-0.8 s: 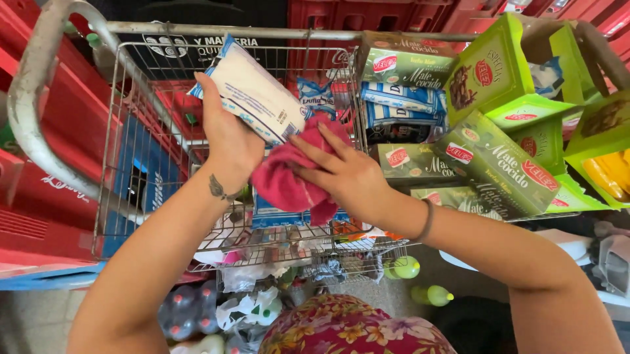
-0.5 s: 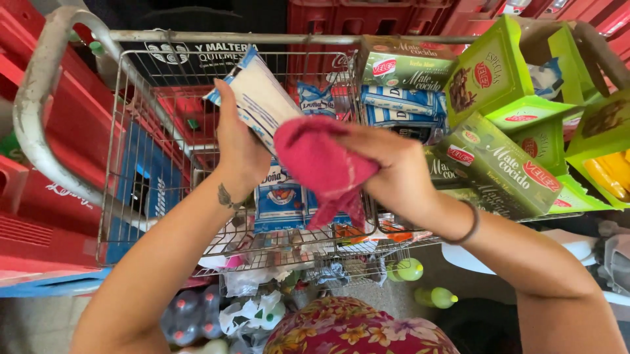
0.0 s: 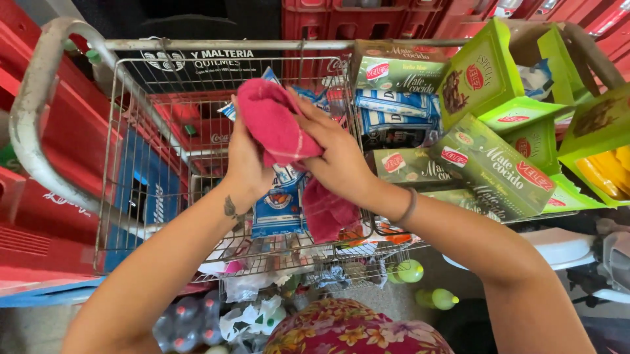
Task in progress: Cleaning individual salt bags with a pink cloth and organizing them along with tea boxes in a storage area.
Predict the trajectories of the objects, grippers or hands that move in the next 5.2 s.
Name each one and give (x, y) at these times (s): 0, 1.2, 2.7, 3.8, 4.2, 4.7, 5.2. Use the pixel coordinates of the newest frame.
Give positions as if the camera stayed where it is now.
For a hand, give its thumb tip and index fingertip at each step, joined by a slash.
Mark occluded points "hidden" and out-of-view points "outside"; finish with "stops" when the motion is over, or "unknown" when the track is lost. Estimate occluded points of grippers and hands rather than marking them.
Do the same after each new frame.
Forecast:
pink cloth: (290, 143) (364, 184) (368, 183) (366, 184) (371, 188) (385, 192) (388, 193)
blue and white salt bag: (246, 106) (236, 114) (281, 116) (283, 120) (296, 121) stops
left hand: (238, 99)/(279, 97) (219, 63)/(227, 93) (283, 98)/(260, 90) (303, 137)/(299, 119) (366, 123)/(365, 112) (373, 95)/(388, 81) (368, 94)/(365, 99)
right hand: (291, 149)/(277, 114) (377, 193)/(384, 172) (379, 195)/(391, 170) (373, 196)/(383, 174) (370, 203)/(388, 188) (386, 206)/(402, 203) (392, 210)/(395, 191)

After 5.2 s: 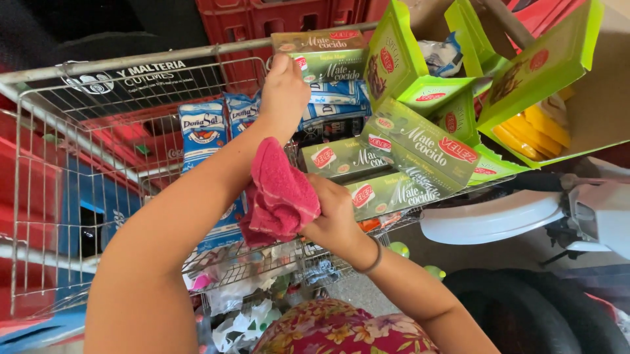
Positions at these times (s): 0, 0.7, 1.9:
left hand: (282, 90)/(282, 96) (296, 88)/(291, 109) (296, 116)/(301, 92)

